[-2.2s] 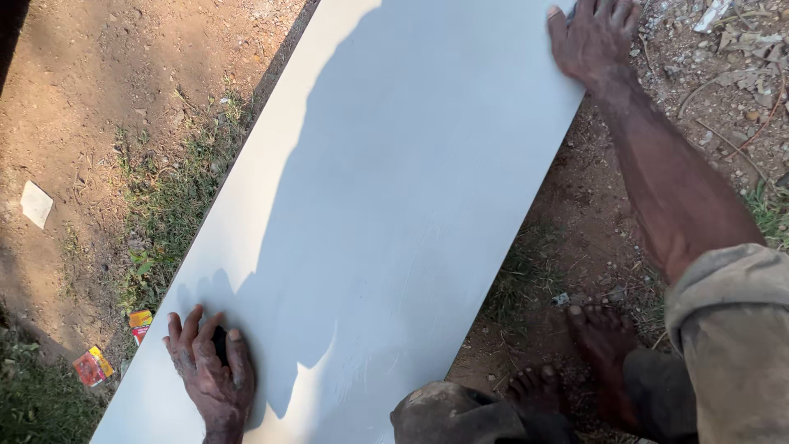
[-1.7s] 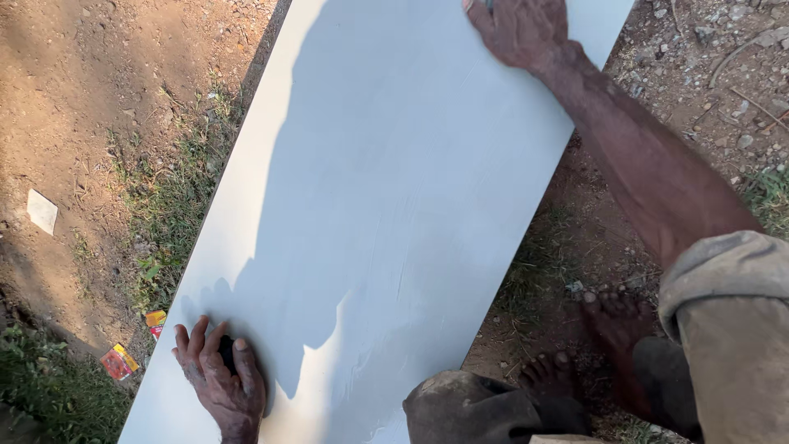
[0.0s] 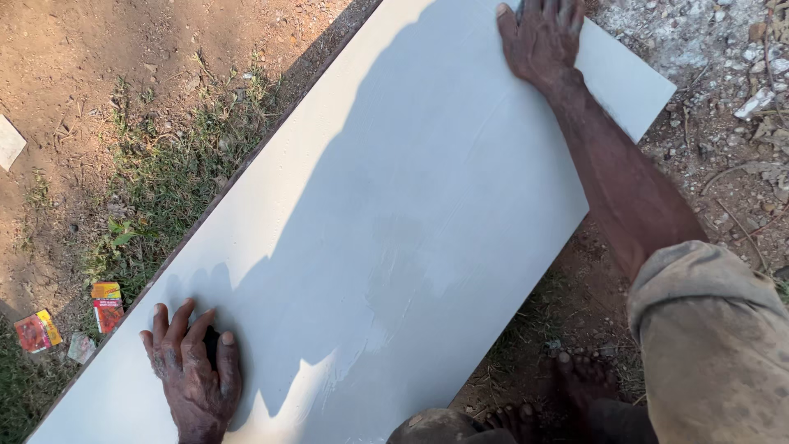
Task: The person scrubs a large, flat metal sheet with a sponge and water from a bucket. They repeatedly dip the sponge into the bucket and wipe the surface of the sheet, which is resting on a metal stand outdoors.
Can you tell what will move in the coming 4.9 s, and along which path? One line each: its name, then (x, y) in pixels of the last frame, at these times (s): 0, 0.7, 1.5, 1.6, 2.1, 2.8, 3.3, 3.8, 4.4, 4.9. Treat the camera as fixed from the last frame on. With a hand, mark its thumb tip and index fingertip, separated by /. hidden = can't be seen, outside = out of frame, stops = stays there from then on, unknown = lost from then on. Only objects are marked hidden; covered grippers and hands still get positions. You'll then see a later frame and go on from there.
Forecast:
dark green sponge: (211, 345) (224, 347) (226, 341) (219, 345) stops
right hand: (511, 23)/outside (611, 71)/(666, 59) outside outside (373, 6)/outside (305, 205)/(305, 152) (417, 145)/(449, 98) (498, 106)/(536, 67) (552, 131)/(587, 91) (558, 100)/(600, 65)

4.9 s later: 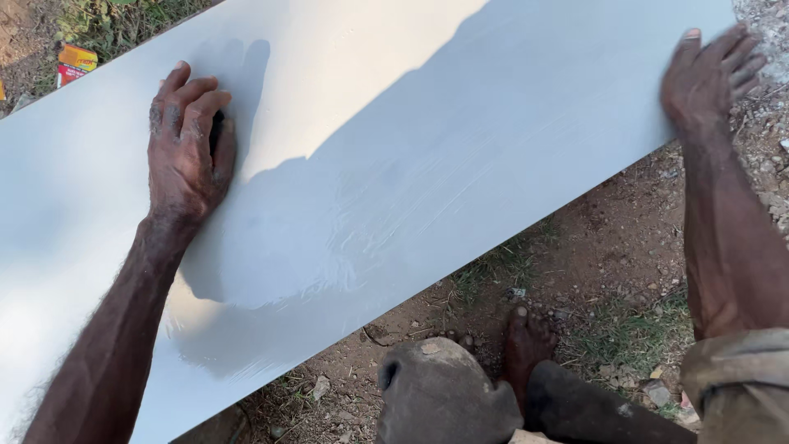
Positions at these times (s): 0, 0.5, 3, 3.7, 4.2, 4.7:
dark green sponge: (217, 128) outside (104, 396) (61, 423) outside outside
left hand: (227, 126)/(220, 102) outside (90, 389)/(74, 393) (57, 416)/(31, 425) outside outside
right hand: (653, 35)/(708, 19) outside (438, 168)/(473, 129) (274, 204)/(286, 152) (400, 18)/outside (45, 270)/outside

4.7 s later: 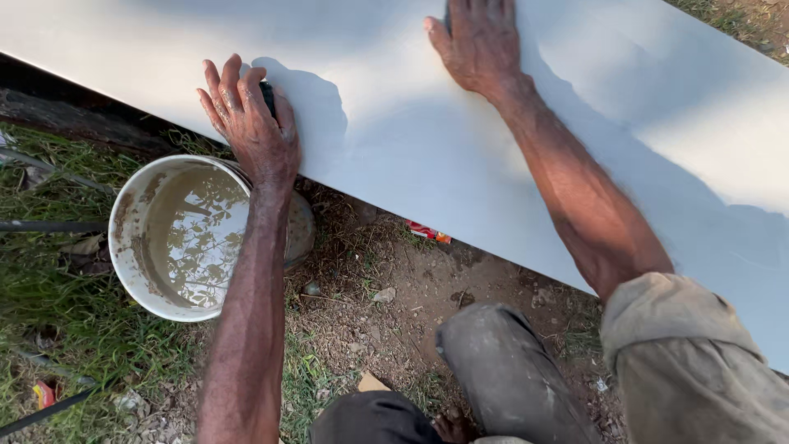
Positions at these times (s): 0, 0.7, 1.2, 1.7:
dark green sponge: (268, 99) (263, 94) (248, 92) (175, 294)
left hand: (277, 89)/(264, 70) (270, 85)/(256, 67) (254, 83)/(234, 60) (184, 280)/(180, 273)
right hand: (433, 36)/outside (384, 132)/(410, 72) (305, 126)/(307, 65) (511, 79)/(561, 59)

